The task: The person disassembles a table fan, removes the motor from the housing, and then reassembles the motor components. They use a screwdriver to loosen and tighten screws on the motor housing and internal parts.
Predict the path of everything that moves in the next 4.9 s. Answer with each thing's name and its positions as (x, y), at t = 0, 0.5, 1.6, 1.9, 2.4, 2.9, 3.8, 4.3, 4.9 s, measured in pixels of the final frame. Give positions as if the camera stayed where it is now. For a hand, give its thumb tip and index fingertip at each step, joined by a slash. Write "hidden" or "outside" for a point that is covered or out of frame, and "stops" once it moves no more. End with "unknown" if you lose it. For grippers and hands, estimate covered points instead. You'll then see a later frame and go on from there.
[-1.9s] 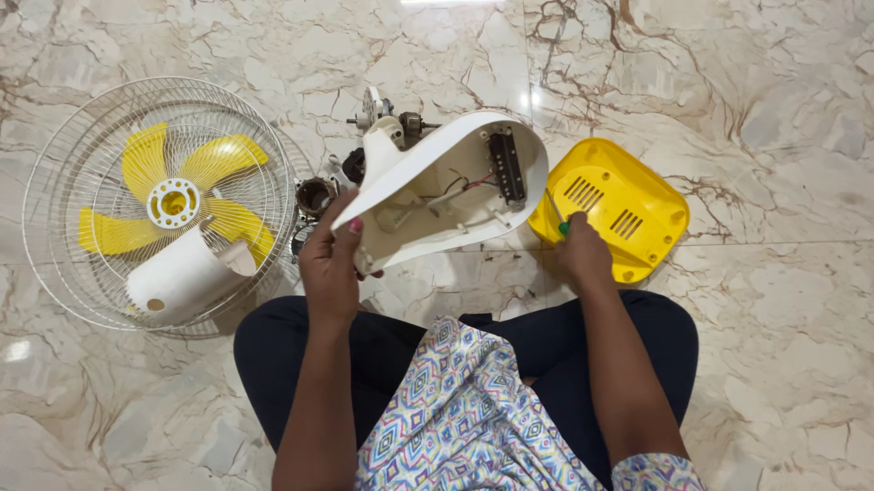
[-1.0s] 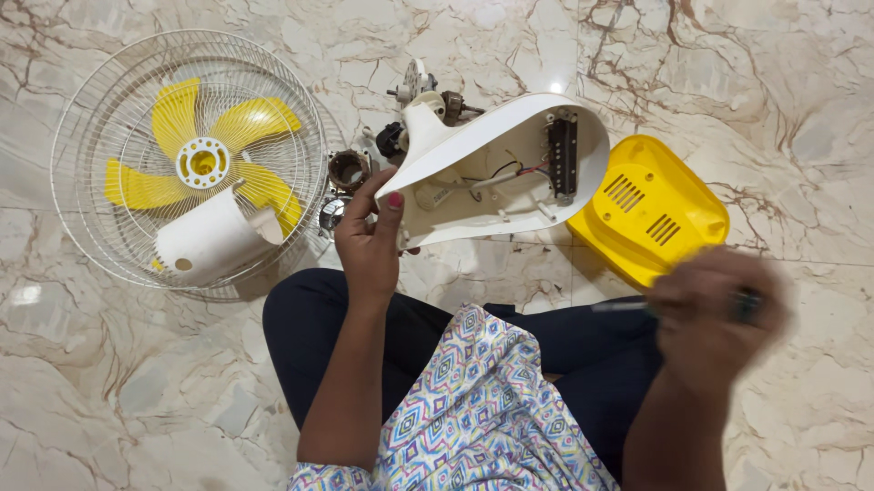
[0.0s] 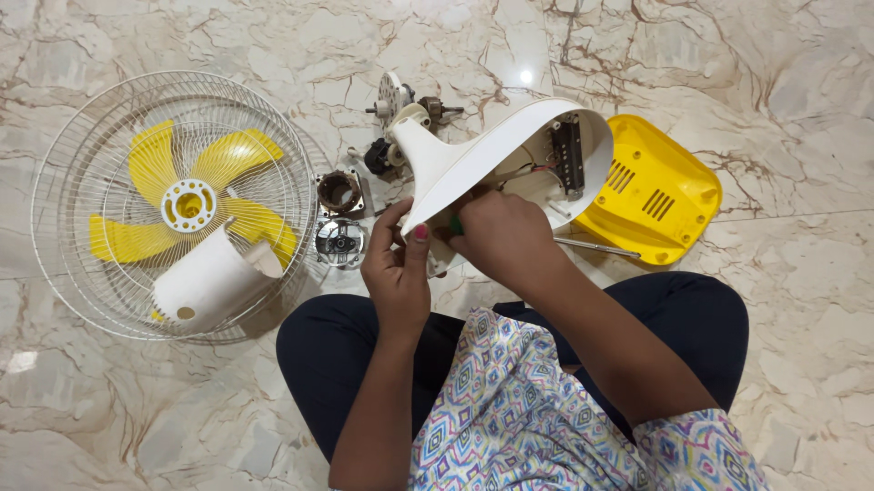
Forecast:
white fan stand with motor assembly: (492, 166) (490, 168) (511, 170) (511, 172) stops
green-handled screwdriver: (526, 236) (509, 250) (643, 260) (644, 253) (614, 273) (619, 268) (612, 262) (606, 250) (586, 249)
white cylindrical capacitor: (457, 233) (467, 251) (696, 200) (675, 218) (580, 249) (575, 247) (573, 244) (571, 227) (550, 216)
left hand: (423, 228)/(410, 204) (416, 229)/(408, 205) (434, 221)/(420, 206) (436, 224)/(443, 219) (437, 237)/(462, 218) (434, 241)/(459, 221) (435, 242)/(460, 222) (438, 243)/(464, 223) (442, 245)/(466, 225)
right hand: (454, 244)/(470, 225) (468, 272)/(469, 239) (753, 215)/(712, 180) (683, 245)/(698, 206) (581, 273)/(576, 265) (580, 271)/(581, 267) (574, 268)/(579, 262) (562, 250)/(572, 243) (561, 242)/(548, 231)

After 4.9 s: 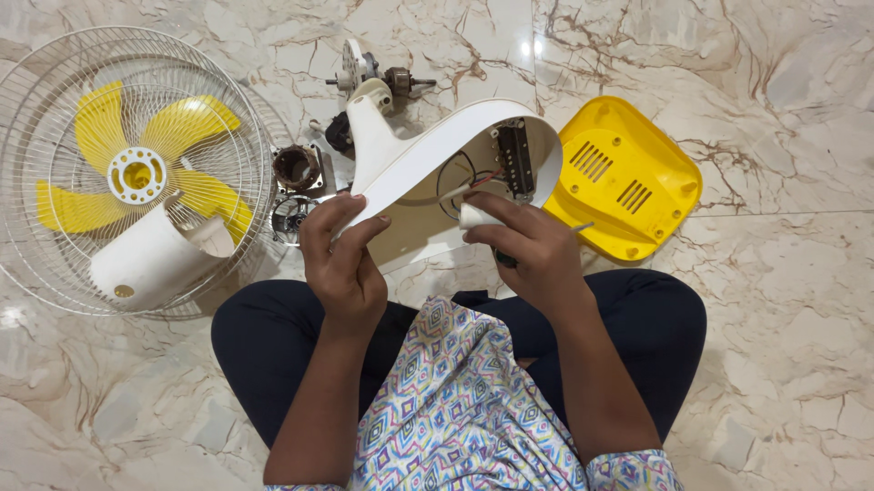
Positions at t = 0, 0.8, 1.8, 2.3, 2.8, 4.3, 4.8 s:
green-handled screwdriver: (516, 254) (509, 253) (511, 252) (558, 223) (559, 216) (644, 291) (585, 288)
white cylindrical capacitor: (478, 217) (473, 213) (472, 212) (484, 236) stops
left hand: (361, 240)/(383, 222) (364, 237)/(384, 223) (364, 239)/(384, 226) (365, 245)/(384, 230) (368, 261)/(388, 244) (357, 256)/(384, 249) (360, 256)/(385, 251)
right hand: (494, 243)/(475, 232) (489, 244)/(469, 229) (483, 234)/(474, 219) (522, 190)/(524, 174) (518, 186)/(526, 179) (688, 367)/(768, 363) (585, 335)/(658, 375)

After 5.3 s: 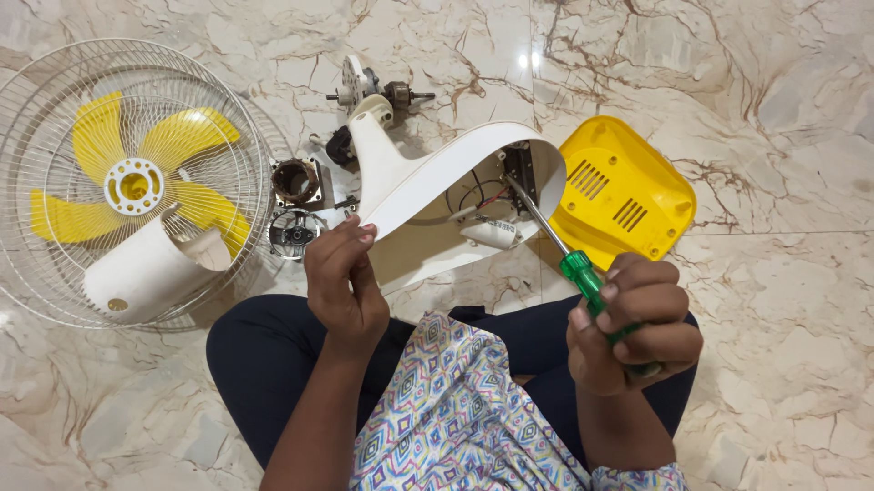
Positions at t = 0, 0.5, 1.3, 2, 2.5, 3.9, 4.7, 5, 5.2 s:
white fan stand with motor assembly: (444, 185) (441, 181) (441, 179) (443, 179) (443, 178) (434, 177) (427, 174) stops
green-handled screwdriver: (575, 265) (574, 262) (584, 251) (593, 244) (596, 243) (615, 234) (597, 261) (608, 273) (600, 302)
left hand: (361, 244)/(367, 239) (350, 244)/(346, 199) (344, 245)/(361, 194) (344, 243)/(365, 193) (345, 243)/(365, 194) (333, 240)/(349, 194) (317, 238)/(331, 192) stops
right hand: (575, 309)/(634, 342) (566, 276)/(637, 299) (585, 280)/(659, 297) (590, 276)/(664, 295) (597, 276)/(670, 293) (624, 271)/(693, 280) (616, 288)/(675, 282) (638, 307)/(704, 302) (619, 318)/(663, 303)

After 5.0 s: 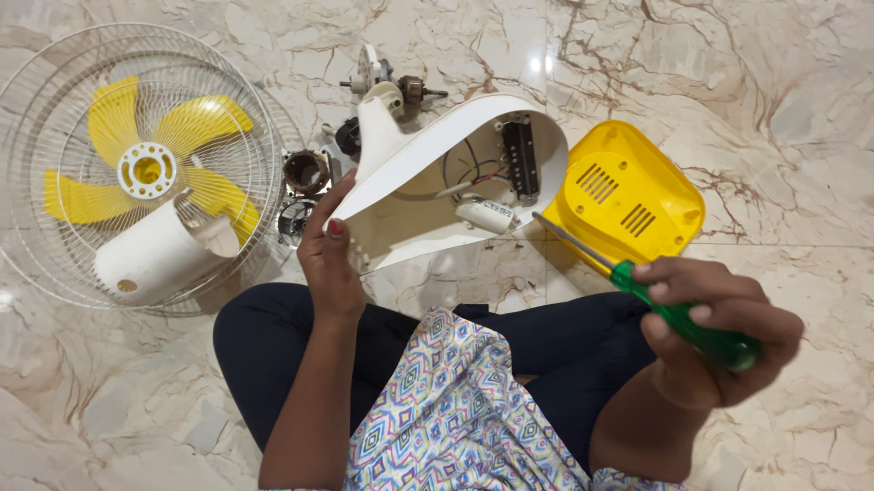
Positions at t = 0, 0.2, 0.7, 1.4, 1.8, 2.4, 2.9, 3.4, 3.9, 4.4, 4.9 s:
white fan stand with motor assembly: (447, 169) (450, 169) (443, 168) (432, 177) stops
green-handled screwdriver: (625, 276) (609, 306) (518, 310) (384, 403) stops
white cable with colored wires: (445, 192) (445, 192) (445, 192) (445, 192) (456, 208) (514, 292) (508, 287) (491, 282) (530, 285) (635, 261) (632, 259)
right hand: (651, 313)/(719, 312) (632, 324)/(677, 311) (486, 284)/(472, 278) (433, 327)/(433, 312) (381, 244)/(392, 220) (486, 317)/(514, 294) (460, 316)/(459, 293) (419, 300)/(419, 281) (469, 301)/(475, 295) (712, 305)/(676, 299) (711, 284)/(678, 284)

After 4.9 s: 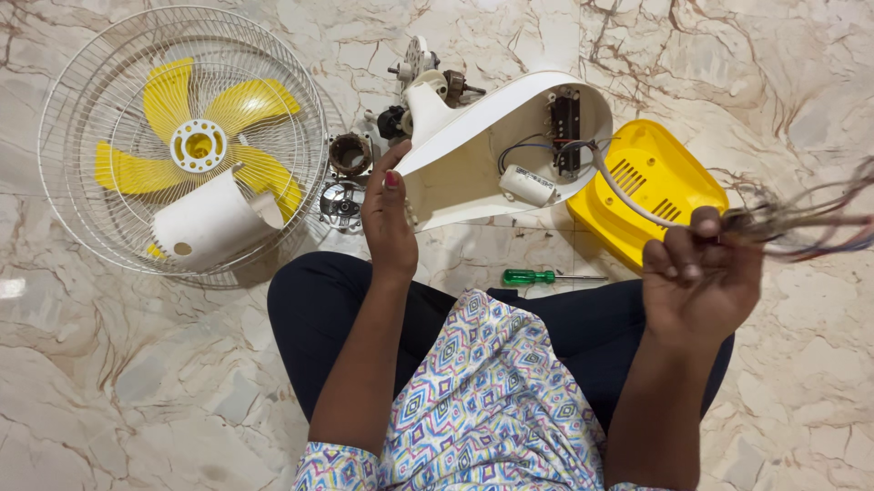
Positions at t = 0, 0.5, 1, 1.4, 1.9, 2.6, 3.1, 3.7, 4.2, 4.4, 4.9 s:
white fan stand with motor assembly: (497, 139) (501, 143) (500, 139) (502, 141) (504, 142) (503, 146) (501, 147) (504, 146) (517, 164) (527, 190) (548, 205)
white cable with colored wires: (676, 226) (586, 239) (545, 221) (529, 226) (495, 203) (501, 186) (506, 178) (506, 178) hidden hidden hidden
left hand: (391, 175)/(406, 148) (397, 178)/(411, 150) (395, 178)/(410, 149) (399, 176)/(413, 148) (402, 178)/(413, 150) (408, 181)/(421, 155) (407, 176)/(418, 150) (420, 173)/(426, 145) (465, 183)/(445, 166) (507, 207)/(477, 185) (492, 191)/(476, 190)
right hand: (763, 238)/(731, 239) (529, 244)/(544, 242) (474, 223)/(469, 196) (515, 235)/(520, 228) (490, 221)/(481, 204) (480, 228)/(476, 203) unknown

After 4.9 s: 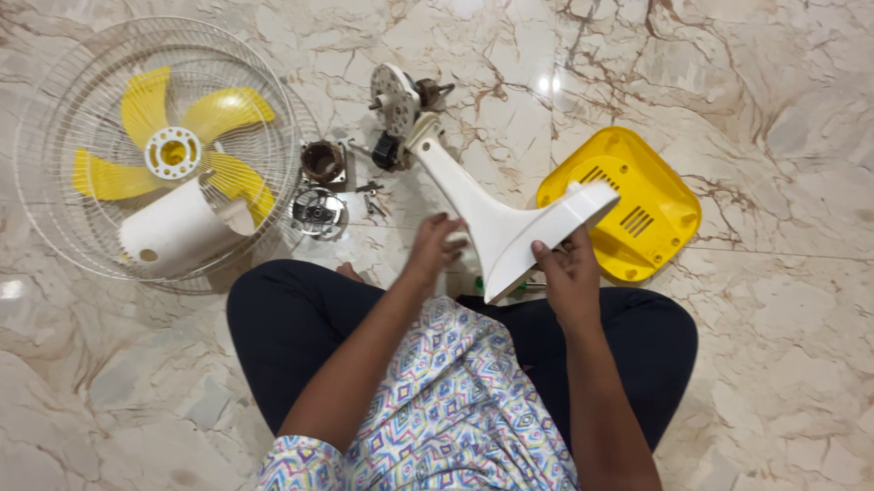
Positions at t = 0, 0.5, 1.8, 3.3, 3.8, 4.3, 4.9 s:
white fan stand with motor assembly: (519, 232) (601, 208) stops
left hand: (460, 221)/(449, 215) (424, 193)/(414, 191) (407, 180)/(404, 178) (495, 249)/(496, 238) (484, 244)/(484, 230) stops
right hand: (539, 243)/(550, 220) (639, 213)/(647, 201) (509, 255)/(504, 249) (505, 260)/(507, 242) (497, 258)/(500, 253) (508, 267)/(505, 262) (715, 273)/(720, 272)

